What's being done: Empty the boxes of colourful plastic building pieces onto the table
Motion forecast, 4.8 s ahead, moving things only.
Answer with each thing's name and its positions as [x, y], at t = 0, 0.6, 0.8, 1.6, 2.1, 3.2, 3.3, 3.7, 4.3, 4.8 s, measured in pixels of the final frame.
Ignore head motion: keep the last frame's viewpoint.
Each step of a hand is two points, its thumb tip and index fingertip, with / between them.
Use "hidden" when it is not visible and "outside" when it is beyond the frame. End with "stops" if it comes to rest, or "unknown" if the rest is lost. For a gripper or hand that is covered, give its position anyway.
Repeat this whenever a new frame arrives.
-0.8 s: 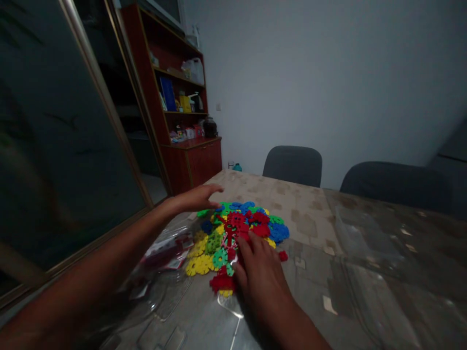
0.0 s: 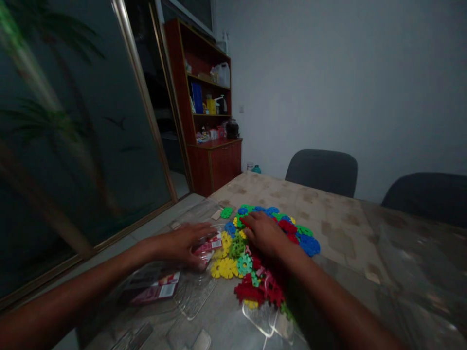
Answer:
pile of colourful plastic building pieces: [259, 255] [261, 254] [261, 255] [261, 261] [267, 264] [276, 270] [277, 268] [272, 275] [282, 282] [319, 292]
clear plastic lid with red and white label: [207, 243] hidden hidden [244, 198] stops
right hand: [244, 230]/[244, 227] [227, 220]/[225, 212] unknown

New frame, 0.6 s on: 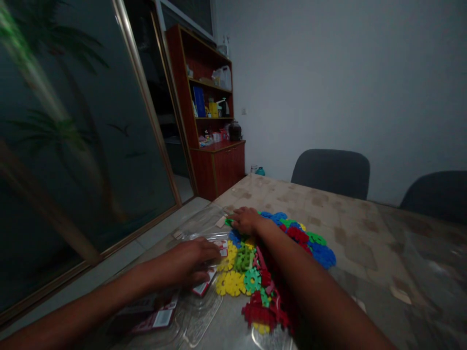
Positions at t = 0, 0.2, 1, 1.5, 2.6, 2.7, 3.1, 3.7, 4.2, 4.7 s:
pile of colourful plastic building pieces: [270, 264] [270, 266] [271, 273] [277, 276] [288, 285] [289, 283] [284, 292] [296, 301] [339, 312] [328, 304]

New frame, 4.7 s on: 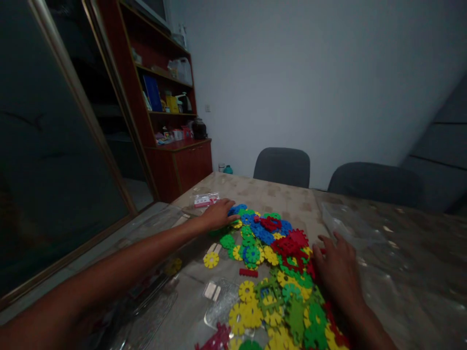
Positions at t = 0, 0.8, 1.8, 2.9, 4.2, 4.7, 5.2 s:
pile of colourful plastic building pieces: [271, 274] [273, 272] [272, 275] [285, 279] hidden hidden [274, 277]
clear plastic lid with red and white label: [134, 260] [134, 260] [134, 260] [134, 260] [134, 272] [161, 243] [168, 236]
clear plastic packaging with large red and white label: [69, 333] [69, 333] [69, 333] [69, 333] [61, 345] [118, 287] [144, 281]
clear plastic box: [349, 227] [353, 226] [364, 238] stops
left hand: [243, 224]/[243, 216] [238, 224]/[236, 217] [251, 242]/[251, 229] [167, 290]/[197, 256] outside/[96, 297] [124, 314]/[145, 254] [237, 248]/[234, 233]
right hand: [318, 245]/[320, 239] [343, 243]/[342, 235] [281, 221]/[282, 217] [234, 342]/[231, 317] unknown

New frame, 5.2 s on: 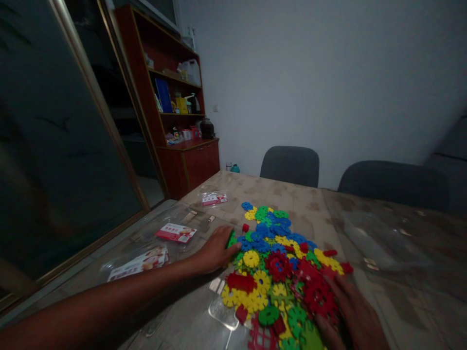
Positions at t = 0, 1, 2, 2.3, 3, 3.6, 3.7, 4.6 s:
pile of colourful plastic building pieces: [281, 275] [271, 282] [276, 294] [280, 309] [306, 308] stops
clear plastic box: [381, 241] [381, 241] [381, 241] [381, 241] [382, 239] [389, 242] [390, 242] [400, 245]
left hand: [243, 244]/[241, 230] [274, 220]/[274, 216] [296, 228]/[298, 224] [318, 256]/[322, 253] [362, 237]/[357, 227] [377, 229]/[370, 225] [379, 230]/[372, 225] [411, 257]/[393, 231]
right hand: [326, 315]/[329, 280] outside/[292, 329] [304, 238]/[305, 234] [325, 252]/[327, 264] outside outside outside [432, 249]/[428, 240]

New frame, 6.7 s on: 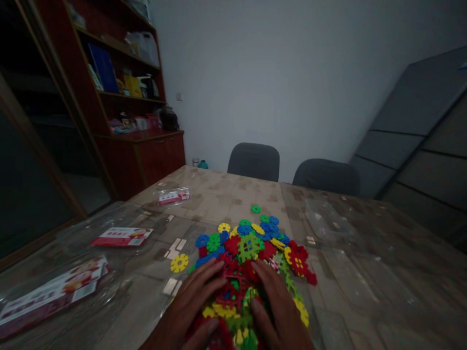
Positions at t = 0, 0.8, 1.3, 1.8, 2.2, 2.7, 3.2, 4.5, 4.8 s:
pile of colourful plastic building pieces: [241, 282] [235, 276] [237, 282] [236, 285] [239, 286] [237, 287] [232, 287] [237, 288] [236, 290]
left hand: [215, 321]/[226, 285] [202, 286]/[210, 258] [213, 299]/[212, 255] [222, 286]/[232, 262] [219, 285]/[231, 266] [213, 278]/[227, 262] [215, 278]/[230, 269] [239, 283]/[250, 250] [238, 287]/[247, 253]

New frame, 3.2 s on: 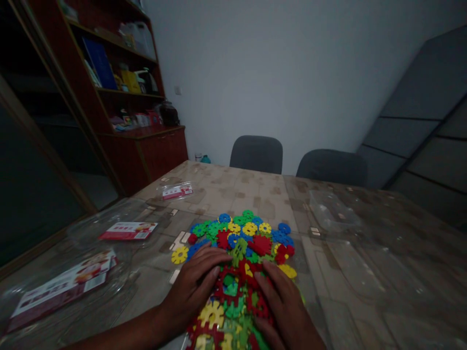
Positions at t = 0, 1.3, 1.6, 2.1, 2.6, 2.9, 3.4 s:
left hand: [219, 269]/[233, 260] [242, 274]/[253, 242] [242, 278]/[250, 245] [230, 258]/[246, 245] [232, 254]/[243, 247] [227, 247]/[238, 236] [227, 253]/[241, 247]
right hand: [259, 319]/[257, 279] [292, 278]/[282, 266] [289, 284]/[279, 269] [291, 281]/[280, 271] [269, 318]/[267, 269] [276, 279]/[272, 254] [284, 265]/[277, 259]

